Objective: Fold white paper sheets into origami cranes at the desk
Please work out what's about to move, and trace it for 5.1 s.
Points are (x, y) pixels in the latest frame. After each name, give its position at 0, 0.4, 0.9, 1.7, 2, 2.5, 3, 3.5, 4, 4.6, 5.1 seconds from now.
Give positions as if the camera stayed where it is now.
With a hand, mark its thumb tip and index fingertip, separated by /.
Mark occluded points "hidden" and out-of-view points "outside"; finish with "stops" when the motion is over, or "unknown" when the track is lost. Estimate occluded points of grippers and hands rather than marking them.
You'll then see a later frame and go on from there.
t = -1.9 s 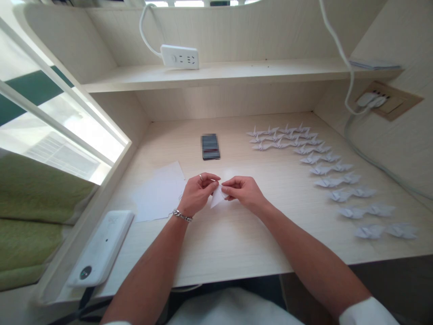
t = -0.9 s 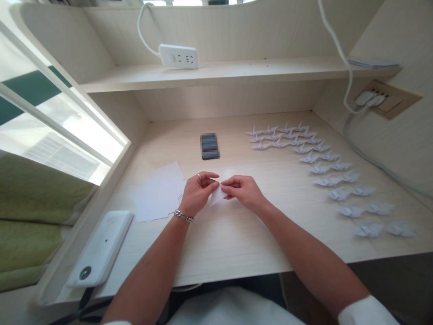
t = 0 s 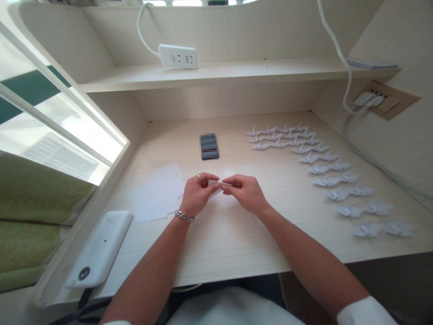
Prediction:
folded white origami paper: (219, 190) (218, 191) (217, 191) (217, 192) (218, 194) (216, 192) (216, 197) (221, 196) (202, 182) (223, 199) (234, 185)
left hand: (222, 183)/(218, 181) (221, 184)/(218, 182) (220, 185)/(218, 182) (219, 183)/(215, 180) (222, 186)/(216, 181) (216, 178)/(213, 176) (218, 181)/(214, 177) (223, 185)/(216, 178) (202, 174)/(190, 171) (222, 190)/(222, 194) (217, 187)/(218, 191)
right hand: (221, 187)/(222, 183) (222, 186)/(221, 185) (221, 188)/(221, 186) (221, 188)/(223, 191) (220, 188)/(223, 193) (221, 186)/(224, 191) (221, 188)/(222, 191) (224, 189)/(225, 192) (229, 185)/(230, 187) (226, 183)/(227, 187) (238, 172)/(240, 177)

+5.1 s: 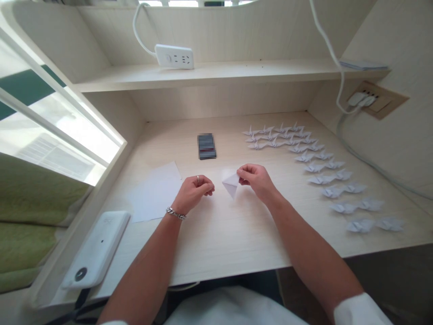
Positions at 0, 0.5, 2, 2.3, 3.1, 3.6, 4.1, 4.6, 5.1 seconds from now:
folded white origami paper: (231, 184) (221, 181) (215, 176) (216, 175) (217, 175) (217, 175) (217, 175) (220, 179) (218, 182)
left hand: (215, 186)/(216, 190) (220, 182)/(218, 185) (216, 177)/(218, 170) (216, 177)/(217, 169) (220, 180)/(223, 180) (219, 180)/(222, 177) (219, 180)/(222, 178) (221, 183)/(222, 176) (219, 183)/(218, 170)
right hand: (235, 171)/(237, 176) (221, 183)/(221, 185) (219, 182)/(219, 179) (220, 182)/(221, 177) (222, 181)/(221, 173) (222, 180)/(222, 172) (222, 181)/(222, 172) (226, 175)/(223, 171) (224, 176)/(221, 175)

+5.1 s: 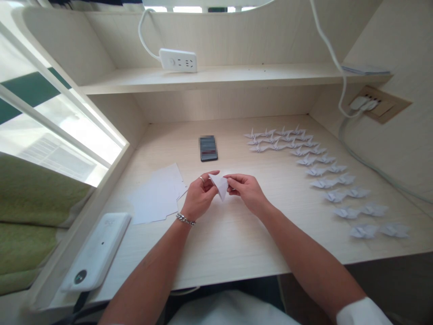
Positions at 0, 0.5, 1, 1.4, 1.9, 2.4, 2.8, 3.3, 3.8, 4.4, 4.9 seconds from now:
folded white origami paper: (220, 184) (215, 188) (214, 185) (226, 183) (230, 188) (228, 192) (227, 189) (229, 192) (221, 178) (223, 184) (223, 185)
left hand: (221, 186)/(220, 173) (219, 189)/(218, 180) (212, 189)/(215, 180) (221, 189)/(224, 178) (224, 185)/(224, 181) (223, 190)/(222, 186) (219, 183)/(222, 183) (226, 191)/(222, 188) (216, 179)/(212, 178) (222, 184)/(220, 179) (224, 186)/(219, 181)
right hand: (226, 179)/(223, 178) (222, 187)/(220, 180) (214, 199)/(215, 174) (227, 185)/(223, 175) (226, 186)/(223, 182) (224, 189)/(226, 186) (227, 187)/(226, 183) (225, 189)/(226, 184) (228, 178)/(228, 170) (227, 183)/(225, 170) (226, 182)/(225, 172)

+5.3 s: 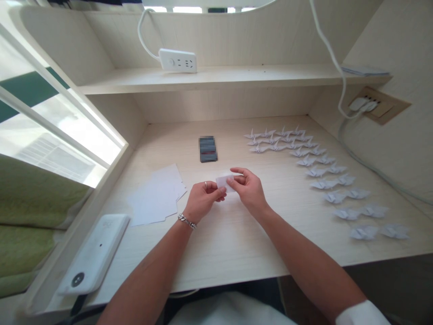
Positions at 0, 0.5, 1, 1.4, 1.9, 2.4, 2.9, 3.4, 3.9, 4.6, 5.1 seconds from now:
folded white origami paper: (225, 183) (225, 186) (226, 183) (227, 180) (227, 179) (227, 183) (225, 183) (227, 178) (228, 176) (221, 172) (224, 183)
left hand: (229, 189)/(223, 193) (225, 186)/(220, 191) (228, 190)/(224, 198) (228, 190)/(224, 195) (227, 190)/(224, 193) (223, 186)/(221, 190) (215, 178)/(213, 183) (224, 185)/(223, 191) (225, 185)/(224, 191) (219, 180)/(217, 186) (223, 184)/(219, 190)
right hand: (228, 179)/(230, 171) (226, 185)/(228, 175) (227, 182)/(230, 173) (226, 181)/(230, 175) (226, 182)/(230, 174) (223, 188)/(227, 176) (223, 190)/(227, 178) (224, 186)/(230, 173) (229, 183)/(235, 171) (242, 171)/(248, 164) (224, 190)/(228, 180)

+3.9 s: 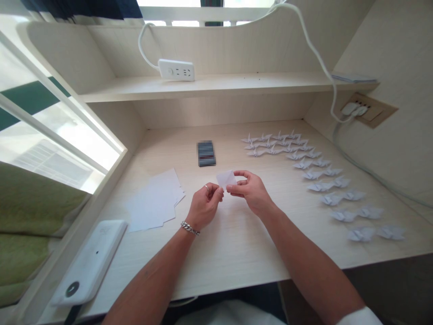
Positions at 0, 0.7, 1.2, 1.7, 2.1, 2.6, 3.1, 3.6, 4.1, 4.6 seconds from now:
folded white origami paper: (225, 180) (218, 176) (221, 187) (218, 189) (216, 193) (218, 196) (219, 198) stops
left hand: (222, 189)/(221, 195) (216, 185)/(215, 190) (221, 188)/(217, 194) (223, 194)/(219, 195) (217, 187)/(214, 191) (215, 186)/(215, 188) (219, 194)/(217, 193) (216, 196)/(216, 195) (215, 198)/(216, 198) (215, 194)/(217, 192)
right hand: (226, 187)/(232, 175) (239, 175)/(245, 167) (221, 194)/(225, 184) (221, 197)/(223, 185) (219, 193)/(221, 186) (220, 190)/(223, 193) (219, 193)/(220, 194) (218, 197)/(216, 192) (221, 190)/(217, 195) (219, 196)/(218, 195)

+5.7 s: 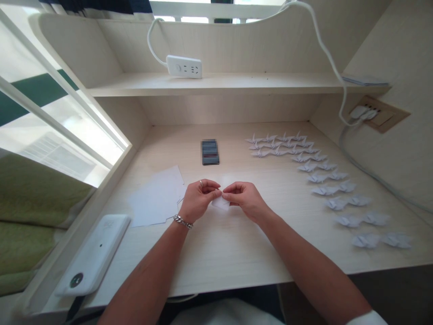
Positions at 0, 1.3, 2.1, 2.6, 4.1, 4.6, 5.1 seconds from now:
folded white origami paper: (221, 203) (222, 202) (221, 203) (222, 203) (223, 203) (218, 191) (227, 197)
left hand: (223, 192)/(220, 188) (224, 193)/(222, 186) (223, 193)/(218, 186) (225, 193)/(221, 187) (223, 190)/(221, 195) (213, 181)/(211, 185) (219, 198)/(218, 203)
right hand: (222, 196)/(225, 193) (224, 194)/(225, 192) (221, 195)/(223, 200) (224, 194)/(226, 200) (226, 195)/(226, 199) (227, 188)/(225, 191) (230, 193)/(230, 196)

